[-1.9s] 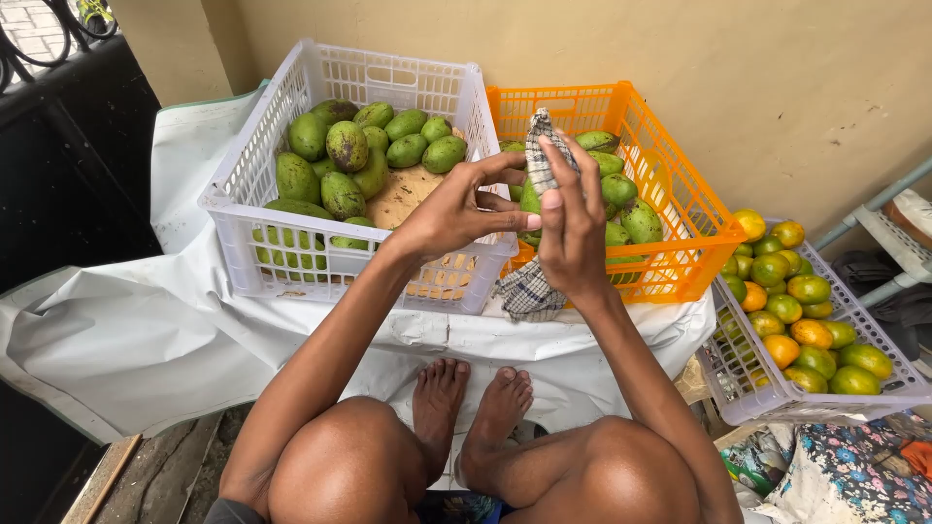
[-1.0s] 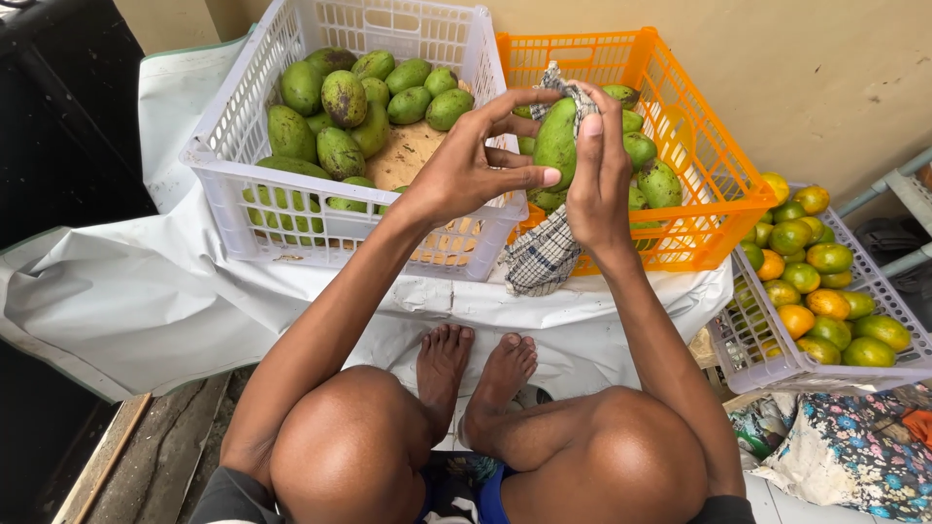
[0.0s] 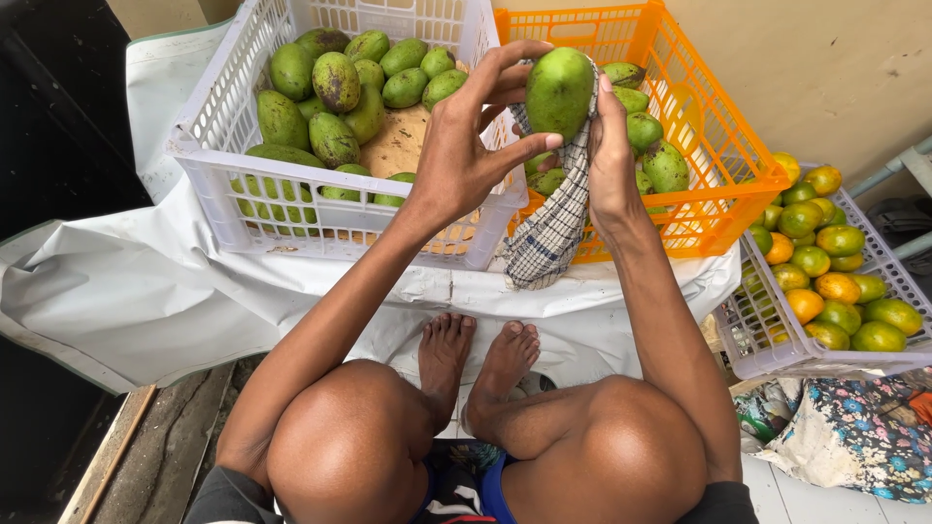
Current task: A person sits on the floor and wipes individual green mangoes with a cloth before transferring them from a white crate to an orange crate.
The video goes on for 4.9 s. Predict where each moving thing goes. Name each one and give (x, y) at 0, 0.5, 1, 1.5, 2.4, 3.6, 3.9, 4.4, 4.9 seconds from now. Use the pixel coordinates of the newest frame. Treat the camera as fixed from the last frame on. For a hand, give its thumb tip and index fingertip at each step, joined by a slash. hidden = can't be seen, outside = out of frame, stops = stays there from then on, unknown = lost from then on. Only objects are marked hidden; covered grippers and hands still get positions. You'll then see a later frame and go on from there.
checkered cloth: (561, 211) (545, 224) (553, 184) (545, 207) (553, 221) (548, 221) (547, 215) (541, 235) (565, 211)
green mango with dark patch: (559, 93) (542, 90) (539, 109) (539, 113) (546, 116) (543, 116) (536, 115) (541, 130) (560, 121)
left hand: (564, 140)/(547, 57) (564, 138)/(547, 50) (556, 157)/(527, 66) (542, 159)/(542, 64) (572, 155)/(523, 100) (559, 148)/(540, 86) (551, 145)/(540, 73) (558, 168)/(546, 89) (560, 155)/(558, 89)
right hand: (608, 82)/(553, 79) (585, 102)/(575, 44) (592, 123)/(633, 37) (561, 133)/(555, 65) (619, 97)/(602, 149) (587, 112)/(578, 56) (571, 120)/(568, 56) (571, 117)/(559, 87) (634, 87)/(574, 79)

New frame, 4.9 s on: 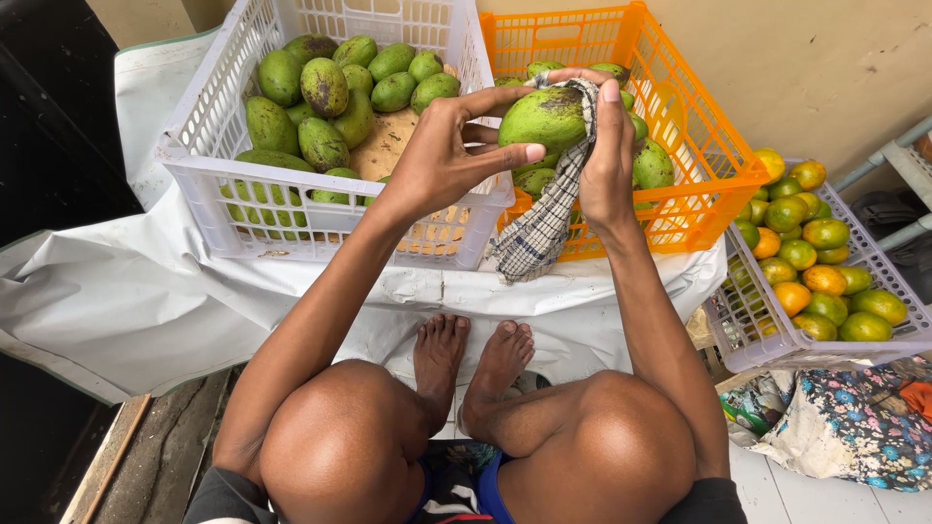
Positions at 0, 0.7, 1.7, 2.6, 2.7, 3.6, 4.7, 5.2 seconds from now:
checkered cloth: (550, 211) (566, 205) (539, 202) (547, 173) (547, 173) (537, 189) (527, 168) (530, 188)
green mango with dark patch: (543, 122) (557, 138) (531, 87) (529, 84) (525, 78) (512, 64) (507, 75) (511, 94)
left hand: (543, 156)/(540, 92) (545, 162)/(552, 125) (537, 134)/(524, 69) (536, 119)/(524, 67) (532, 112)/(512, 61) (522, 101)/(504, 47) (509, 118)/(500, 53) (532, 116)/(506, 52)
right hand: (613, 88)/(556, 82) (690, 82)/(646, 101) (570, 96)/(584, 54) (561, 99)/(630, 56) (559, 101)/(638, 52) (558, 106)/(555, 87) (486, 157)/(500, 74) (526, 130)/(557, 48)

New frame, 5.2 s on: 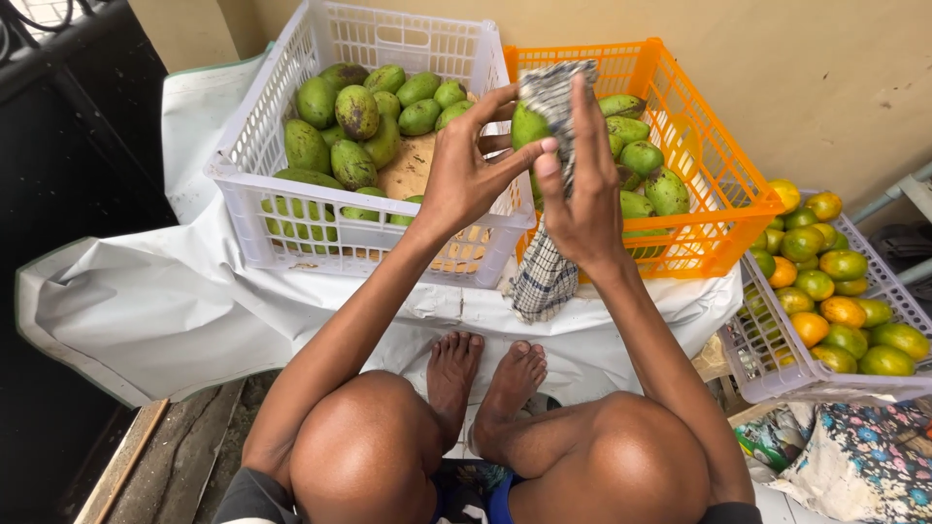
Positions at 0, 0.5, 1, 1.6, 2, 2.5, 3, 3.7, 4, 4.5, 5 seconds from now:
checkered cloth: (550, 211) (554, 234) (545, 237) (543, 238) (541, 256) (557, 240) (551, 244) (542, 246) (545, 250) (562, 219) (554, 253)
green mango with dark patch: (534, 124) (550, 138) (540, 136) (543, 130) (519, 92) (575, 140) (567, 114) (533, 105) (550, 140) (547, 116) (516, 82)
left hand: (553, 145)/(530, 86) (560, 163)/(547, 112) (554, 159)/(536, 97) (551, 160)/(527, 99) (542, 132)/(503, 80) (574, 179)/(573, 99) (567, 151)/(550, 75) (533, 138)/(521, 73) (545, 179)/(560, 117) (560, 151)/(539, 76) (531, 112)/(492, 56)
right hand: (548, 158)/(579, 83) (593, 147)/(609, 81) (552, 165)/(577, 84) (543, 169)/(562, 85) (518, 169)/(557, 87) (654, 94)/(563, 99) (615, 93)/(536, 148) (505, 185)/(539, 96) (578, 142)/(567, 93) (647, 128)/(614, 92) (580, 138)/(545, 152)

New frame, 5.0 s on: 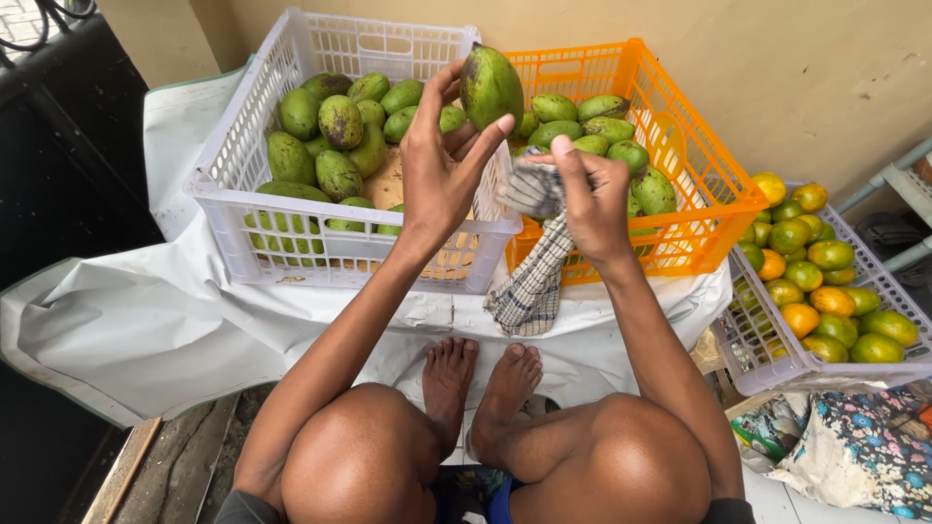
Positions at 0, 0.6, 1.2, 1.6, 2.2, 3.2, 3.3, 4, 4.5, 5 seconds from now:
checkered cloth: (539, 259) (626, 265) (630, 266) (631, 264) (629, 264) (589, 268) stops
green mango with dark patch: (491, 90) (576, 146) (576, 209) (550, 204) stops
green mango: (395, 218) (395, 218) (395, 218) (395, 218) (395, 218) (395, 218) (395, 218) (402, 217) (424, 181) (454, 130)
left hand: (508, 119)/(467, 65) (561, 188)/(575, 118) (561, 237)/(590, 213) (572, 230)/(596, 211) (553, 182)/(572, 185) (415, 179)/(419, 159) (417, 204)/(413, 178) (391, 232)/(391, 212) (419, 206)/(431, 158) (452, 167)/(451, 115)
right hand: (558, 143)/(525, 158) (695, 129)/(682, 179) (667, 139)/(670, 181) (666, 137)/(671, 179) (663, 140)/(669, 179) (559, 146)/(581, 189) (558, 147)/(584, 192) (555, 145)/(580, 191) (560, 154)/(566, 175) (582, 170)/(561, 139)

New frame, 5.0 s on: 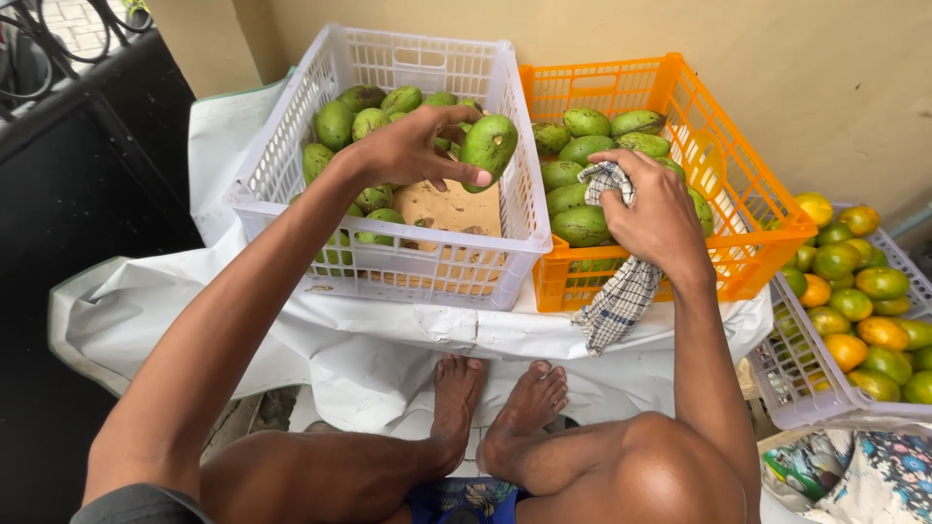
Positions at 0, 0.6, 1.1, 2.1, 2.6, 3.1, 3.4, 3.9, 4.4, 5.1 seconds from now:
checkered cloth: (623, 284) (619, 276) (641, 231) (601, 251) (596, 239) (593, 241) (599, 262) (597, 237) (591, 269) (587, 254)
green mango: (486, 150) (495, 133) (567, 109) (560, 134) (561, 119) (561, 129) (581, 174) (569, 147) (579, 156) (564, 134)
left hand: (481, 182)/(482, 129) (489, 158)/(487, 119) (576, 131)/(548, 94) (582, 152)/(554, 109) (572, 179)/(539, 91) (575, 184)/(544, 112) (587, 219)/(574, 131) (580, 187)/(560, 115) (583, 202)/(569, 133) (570, 188)/(544, 98)
right hand: (614, 188)/(593, 155) (602, 180)/(610, 161) (658, 122)/(657, 153) (602, 162)/(589, 137) (572, 216)/(584, 133) (569, 224)/(593, 130) (616, 196)/(632, 112) (574, 211)/(600, 127) (611, 210)/(619, 114) (579, 222)/(595, 123)

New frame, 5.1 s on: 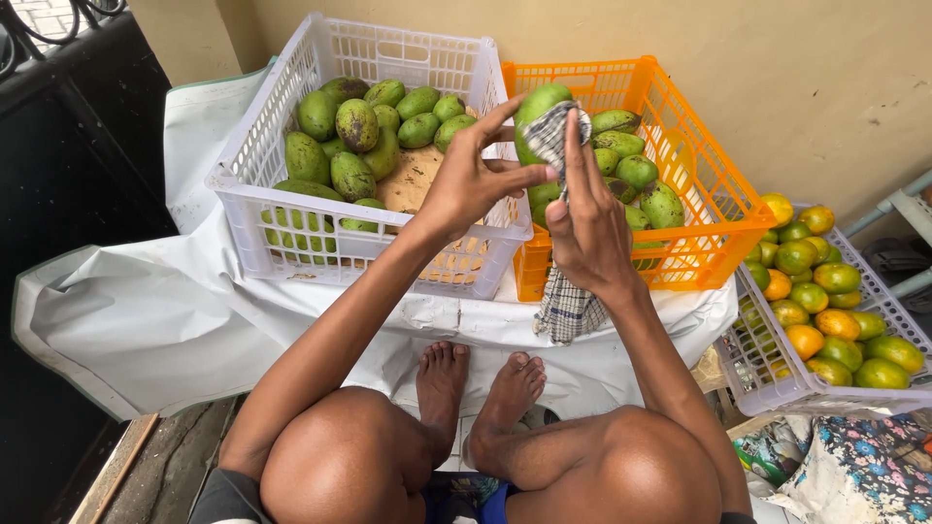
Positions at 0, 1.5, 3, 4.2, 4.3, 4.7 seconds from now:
checkered cloth: (565, 240) (573, 237) (569, 246) (563, 226) (569, 226) (577, 259)
green mango: (543, 127) (549, 155) (562, 183) (544, 121) (552, 126) (569, 158)
left hand: (549, 179)/(524, 93) (564, 199)/(555, 109) (560, 211)/(554, 146) (535, 168)/(528, 97) (549, 184)/(536, 101) (567, 200)/(560, 127)
right hand: (557, 208)/(573, 116) (590, 162)/(591, 124) (572, 212)/(597, 124) (549, 234)/(565, 143) (555, 230)/(580, 136) (593, 196)/(606, 141)

